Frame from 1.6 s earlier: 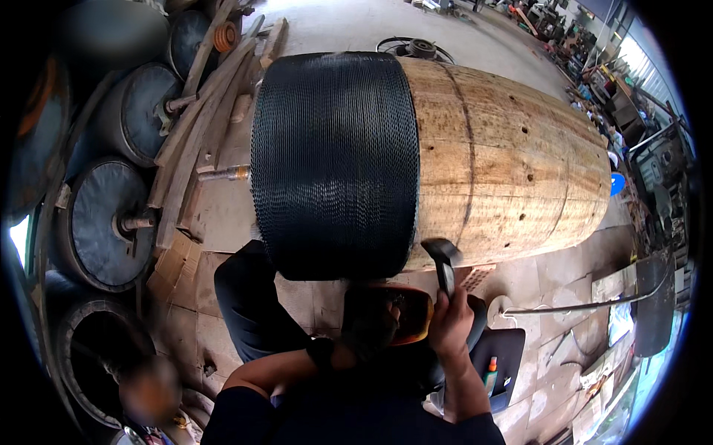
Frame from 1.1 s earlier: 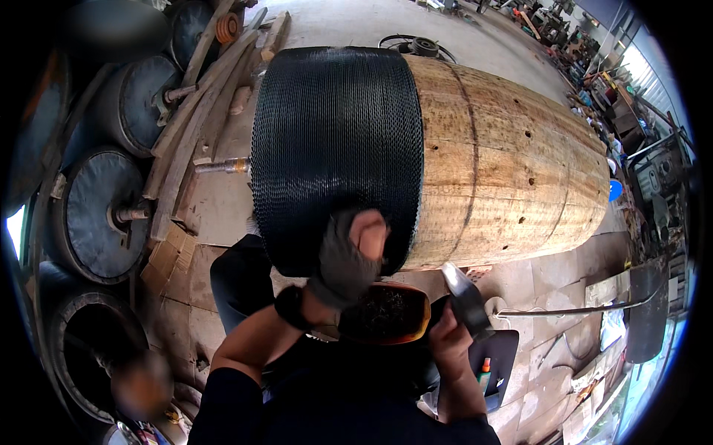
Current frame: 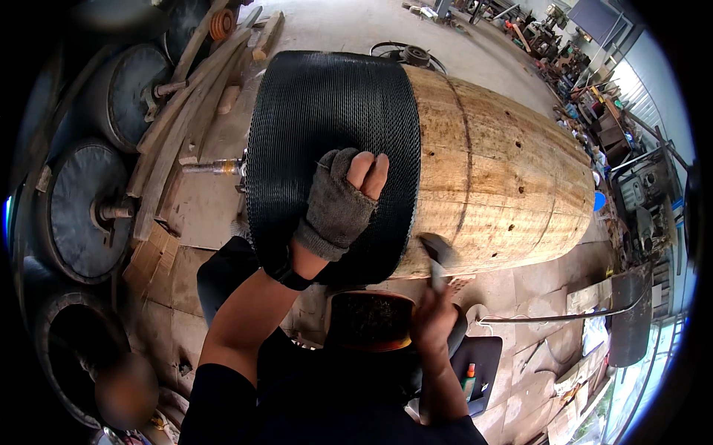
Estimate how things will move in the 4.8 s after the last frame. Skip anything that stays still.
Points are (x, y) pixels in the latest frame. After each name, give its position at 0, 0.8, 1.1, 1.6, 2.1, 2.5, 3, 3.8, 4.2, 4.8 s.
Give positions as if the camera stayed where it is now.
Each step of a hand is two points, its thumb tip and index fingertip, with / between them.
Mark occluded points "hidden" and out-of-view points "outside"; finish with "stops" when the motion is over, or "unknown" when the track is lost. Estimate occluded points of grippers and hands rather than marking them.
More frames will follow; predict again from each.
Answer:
steel-headed hammer: (437, 265) (438, 256) (452, 265) (454, 256) (425, 262) (423, 266) (419, 261) (427, 261) (453, 284) (436, 265)
left hand: (371, 174)/(390, 155) (374, 158)/(384, 144) (371, 157)/(386, 142) (374, 150)/(383, 138) (393, 208)/(413, 184) (393, 244)/(418, 212) (401, 244)/(418, 198) (383, 317)/(387, 298) (382, 322)/(375, 320) (385, 313)/(380, 307)
right hand: (432, 291)/(436, 290) (427, 283)/(432, 287) (434, 288)/(436, 291) (438, 284)/(437, 288) (416, 289)/(420, 295) (416, 293)/(419, 299) (415, 293)/(421, 293) (419, 296)/(422, 293) (427, 296)/(425, 297) (427, 295)/(421, 297)

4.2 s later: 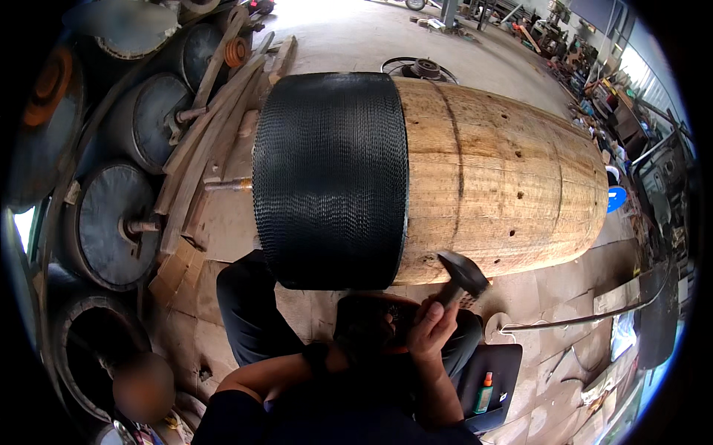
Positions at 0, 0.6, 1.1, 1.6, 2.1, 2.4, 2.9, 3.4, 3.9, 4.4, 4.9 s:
steel-headed hammer: (456, 284) (438, 265) (467, 281) (433, 264) (465, 282) (454, 276) (427, 255) (423, 268) (430, 264) (426, 262) (426, 270)
left hand: (393, 327)/(385, 325) (391, 315)/(386, 309) (379, 190)/(383, 184) (376, 187)/(387, 172) (378, 180)/(389, 165) (376, 175)/(387, 160) (364, 161)/(377, 147) (392, 241)/(410, 217) (400, 241)/(412, 203) (402, 239)/(407, 197) (396, 310)/(399, 285)

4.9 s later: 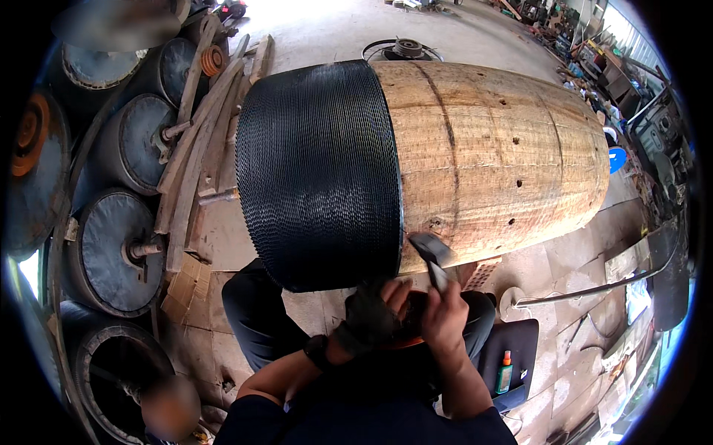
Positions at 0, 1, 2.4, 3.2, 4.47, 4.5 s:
steel-headed hammer: (433, 261) (447, 260) (463, 283) (437, 247) (435, 258) (435, 258)
left hand: (407, 304)/(407, 280) (410, 324)/(404, 323) (365, 209)/(368, 197) (356, 185)/(369, 165) (396, 238)/(406, 211) (397, 239)/(407, 211)

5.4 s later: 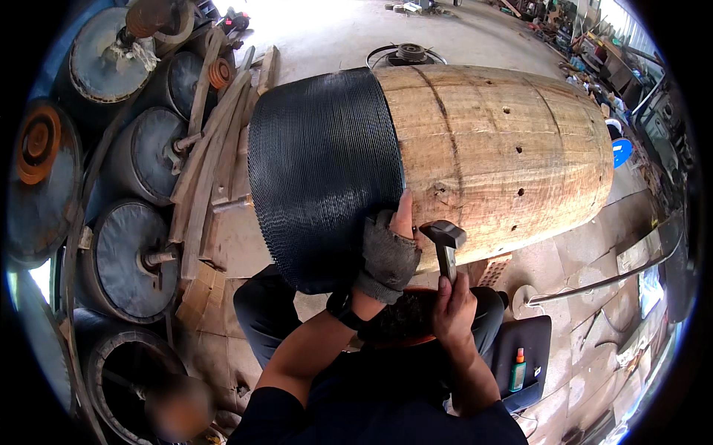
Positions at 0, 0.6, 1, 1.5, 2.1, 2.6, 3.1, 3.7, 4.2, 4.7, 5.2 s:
left hand: (410, 231)/(404, 192) (410, 239)/(401, 196) (418, 324)/(415, 313) (420, 323)/(413, 323) (411, 322)/(405, 322) (412, 320)/(403, 320) (408, 326)/(404, 325) (409, 329)/(406, 325) (413, 329)/(409, 323) (415, 325)/(412, 318) (421, 326)/(414, 324)

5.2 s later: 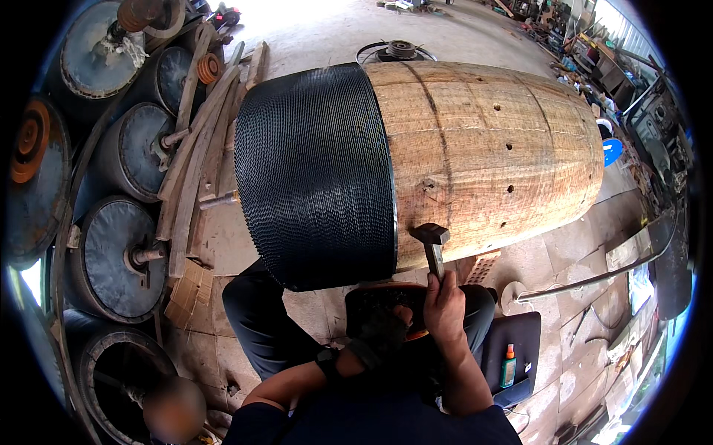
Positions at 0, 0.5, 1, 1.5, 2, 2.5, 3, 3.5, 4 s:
steel-headed hammer: (432, 247) (434, 249) (433, 249) (432, 250) (432, 252) (437, 249) (436, 249) (422, 254) (421, 270)
left hand: (410, 324)/(404, 322) (415, 326)/(408, 322) (411, 325)/(409, 321) (374, 226)/(380, 214) (373, 204)/(380, 190) (373, 202)/(380, 190) (372, 201)/(379, 189) (372, 201)/(378, 190) (372, 194)/(379, 184)

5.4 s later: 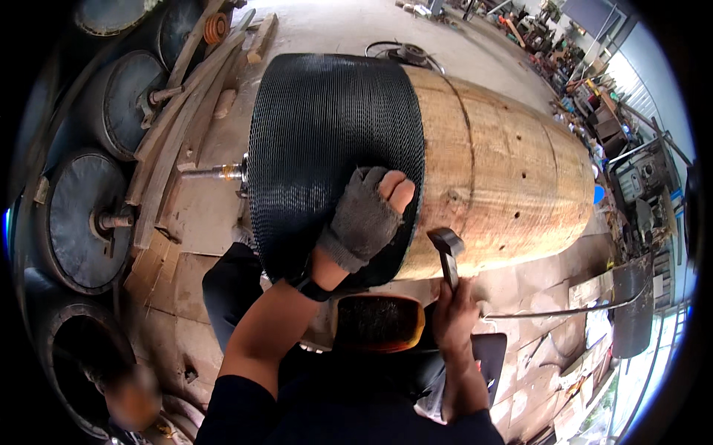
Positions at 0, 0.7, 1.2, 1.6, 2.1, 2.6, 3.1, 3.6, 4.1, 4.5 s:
steel-headed hammer: (447, 255) (455, 258) (454, 268) (433, 254) (449, 258) (453, 273) (441, 259) (476, 294) (429, 256) (436, 251)
right hand: (443, 287)/(450, 282) (445, 288)/(455, 280) (449, 289)/(456, 283) (438, 286)/(450, 279) (441, 293)/(452, 288) (441, 291)/(449, 288) (435, 286)/(440, 289) (443, 298)/(443, 301) (433, 287)/(436, 289) (431, 282)/(434, 283)

